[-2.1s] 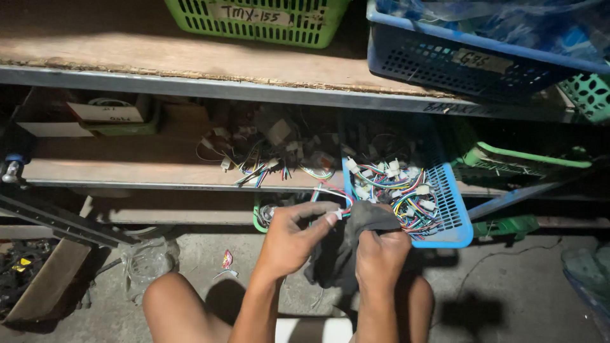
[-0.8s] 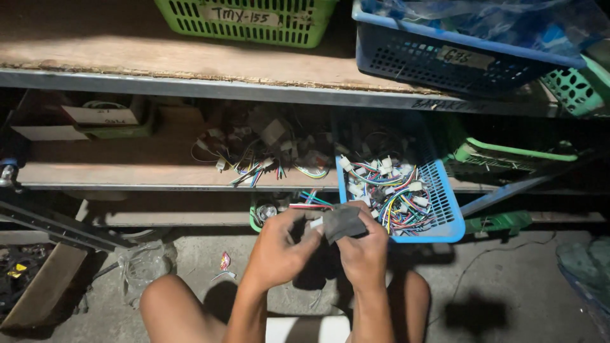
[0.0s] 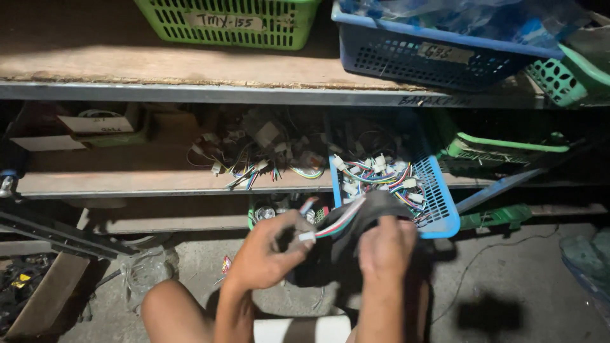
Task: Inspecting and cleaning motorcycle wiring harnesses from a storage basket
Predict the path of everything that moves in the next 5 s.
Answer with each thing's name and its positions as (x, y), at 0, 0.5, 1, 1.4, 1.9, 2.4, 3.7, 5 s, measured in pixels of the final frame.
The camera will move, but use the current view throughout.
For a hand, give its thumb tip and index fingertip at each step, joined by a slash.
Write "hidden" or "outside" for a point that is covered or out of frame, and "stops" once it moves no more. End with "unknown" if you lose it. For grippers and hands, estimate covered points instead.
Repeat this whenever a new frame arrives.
dark gray cleaning cloth: (353, 233) (373, 240) (337, 243) (339, 242) (351, 234) (339, 232) (337, 232) (342, 229)
short wire harness with white plug: (332, 225) (358, 172) (365, 177) stops
short wire harness with white plug: (307, 208) (341, 160) (339, 204) (342, 213) (339, 212) (327, 220) (329, 198) (340, 213)
left hand: (301, 250)/(310, 239) (345, 179)/(341, 147) (333, 222)/(336, 216) (328, 236)/(327, 236) (314, 226)/(328, 225) (329, 234)/(324, 221) (317, 225)/(315, 209) (328, 227)/(331, 233)
right hand: (383, 206)/(380, 205) (402, 220)/(408, 209) (349, 221)/(350, 209) (353, 226)/(348, 219) (359, 213)/(360, 208) (339, 227)/(330, 216) (330, 226)/(330, 214) (344, 220)/(339, 208)

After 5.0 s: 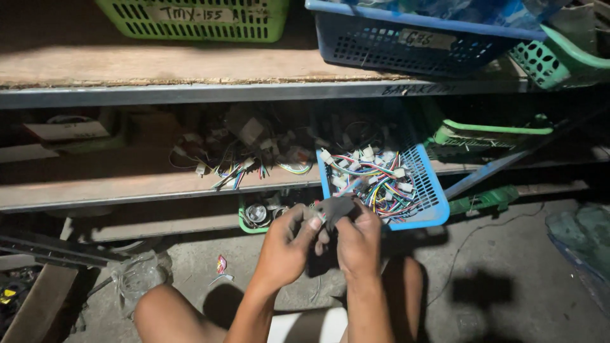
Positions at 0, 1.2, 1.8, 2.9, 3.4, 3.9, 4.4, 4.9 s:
dark gray cleaning cloth: (332, 224) (298, 234) (258, 231) (260, 234) (267, 240) (270, 234) (263, 238) (275, 229)
bunch of multicolored wire harnesses: (234, 171) (234, 171) (235, 171) (238, 172) (253, 176) (244, 178) (252, 178) (259, 175)
left hand: (317, 223)/(320, 230) (244, 196)/(237, 187) (231, 180)/(230, 179) (232, 178)/(231, 178) (231, 167)/(225, 169) (236, 182)/(234, 177) (231, 179)/(231, 173) (230, 186)/(221, 164)
right hand: (333, 215)/(327, 203) (297, 205)/(292, 198) (248, 181)/(252, 182) (253, 172)/(253, 179) (259, 169)/(260, 177) (252, 173)/(256, 186) (266, 169)/(267, 179) (269, 165)/(270, 178)

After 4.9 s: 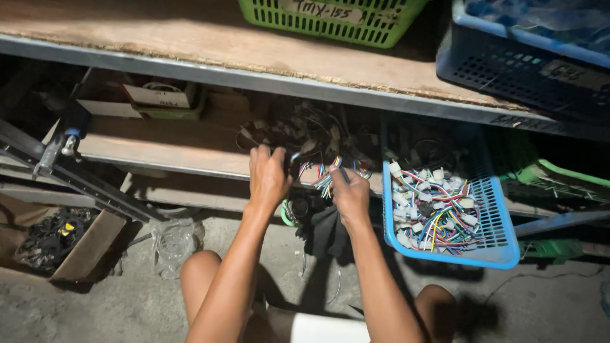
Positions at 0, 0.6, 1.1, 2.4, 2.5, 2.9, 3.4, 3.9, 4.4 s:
dark gray cleaning cloth: (327, 232) (313, 233) (312, 240) (313, 246) (316, 251) (323, 256) (316, 250) (320, 251) (326, 262)
bunch of multicolored wire harnesses: (322, 174) (318, 171) (309, 170) (296, 182) (297, 182) (294, 184) (294, 195) (293, 189) (297, 189)
white connector with red, white and green wires: hidden hidden hidden hidden hidden hidden (335, 180) (336, 189) (341, 192)
left hand: (287, 177)/(283, 155) (296, 146)/(297, 152) (318, 171)/(315, 170) (291, 184)/(295, 180) (300, 187)/(304, 188) (292, 185)/(294, 191) (298, 197)/(302, 206) (304, 192)/(299, 202) (310, 192)/(305, 200)
right hand: (334, 166)/(331, 180) (316, 167)/(316, 180) (311, 195)/(310, 196) (306, 186)/(310, 188) (303, 191)/(306, 191) (306, 198)/(304, 196) (325, 178)/(325, 193) (330, 188)/(332, 196) (332, 191)/(328, 199)

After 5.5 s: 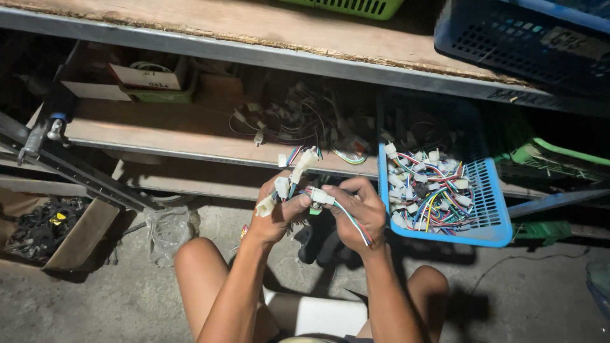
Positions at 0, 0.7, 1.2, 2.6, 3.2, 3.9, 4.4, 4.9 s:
dark gray cleaning cloth: (326, 242) (324, 254) (318, 265) (345, 260) (353, 269) (339, 277) (343, 272) (345, 287)
bunch of multicolored wire harnesses: (288, 188) (292, 216) (279, 222) (283, 189) (323, 203) (325, 220) (330, 223) (344, 237)
white connector with red, white and green wires: (343, 212) (355, 251) (347, 258) (375, 276) (375, 287) (371, 300) (370, 298) (364, 283)
left hand: (313, 201)/(307, 189) (320, 235)/(310, 223) (306, 228)/(306, 222) (299, 185)/(307, 196) (341, 224)/(343, 224) (347, 249)/(346, 233) (348, 248)/(343, 238) (357, 259)/(359, 244)
right hand: (324, 200)/(323, 188) (327, 238)/(333, 221) (325, 242)/(332, 230) (357, 240)/(364, 226) (352, 249)/(353, 232) (347, 260)/(343, 244) (351, 262)/(346, 262) (369, 253)/(350, 227)

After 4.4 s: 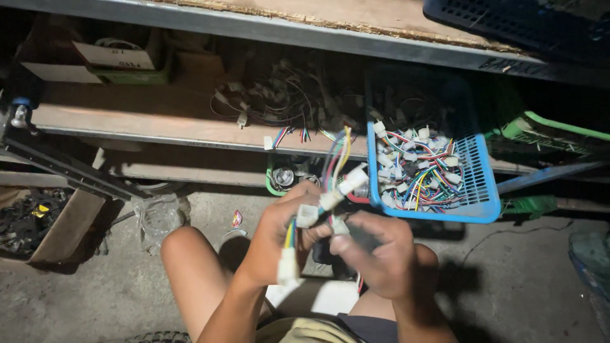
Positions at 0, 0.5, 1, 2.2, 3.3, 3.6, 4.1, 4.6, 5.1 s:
dark gray cleaning cloth: (332, 257) (335, 272) (339, 266) (351, 266) (347, 269) (350, 266) (348, 259) (340, 252) (327, 276)
bunch of multicolored wire harnesses: (317, 208) (332, 221) (337, 227) (345, 232) (346, 231) (344, 231) (325, 226) (308, 218) (319, 227)
white connector with red, white and green wires: (359, 282) (354, 267) (355, 264) hidden hidden hidden hidden hidden hidden
left hand: (335, 232)/(330, 223) (344, 244)/(346, 228) (336, 251)/(347, 229) (335, 245)/(353, 219) (339, 244)/(351, 219) (335, 246)/(352, 220) (334, 242)/(338, 227) (331, 235)/(337, 227) (341, 248)/(341, 234)
right hand: (339, 246)/(335, 247) (358, 237)/(340, 211) (360, 243)/(349, 216) (360, 236)/(351, 211) (364, 232)/(348, 208) (353, 230)/(343, 220) (336, 261)/(340, 236) (339, 260)/(345, 242) (335, 260)/(346, 258)

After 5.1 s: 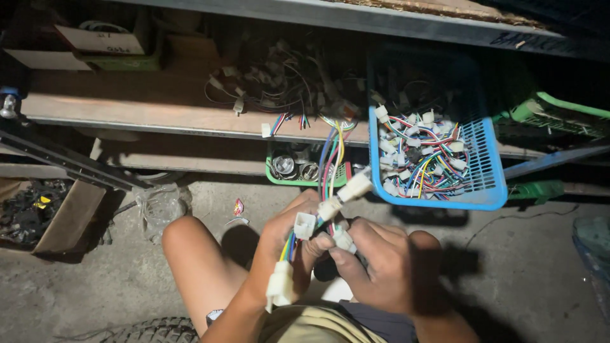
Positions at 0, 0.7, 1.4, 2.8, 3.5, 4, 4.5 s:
dark gray cleaning cloth: (326, 267) (325, 260) (335, 252) (340, 261) (367, 220) (360, 201) (337, 216)
bunch of multicolored wire harnesses: (316, 217) (313, 221) (256, 184) (310, 200) (322, 203) (284, 179) (268, 176)
white connector with red, white and green wires: hidden hidden (364, 240) (348, 199) (339, 213) (307, 182) (289, 175)
left hand: (339, 239)/(340, 225) (336, 236)/(334, 228) (276, 204)/(283, 191) (338, 207)/(343, 217) (329, 219)/(336, 204) (299, 181)/(305, 183) (281, 176)/(295, 177)
right hand: (334, 251)/(345, 249) (332, 250)/(344, 247) (360, 246)/(351, 236) (359, 214)/(360, 196) (384, 204)/(383, 154) (390, 212)/(398, 159) (368, 228)/(363, 216)

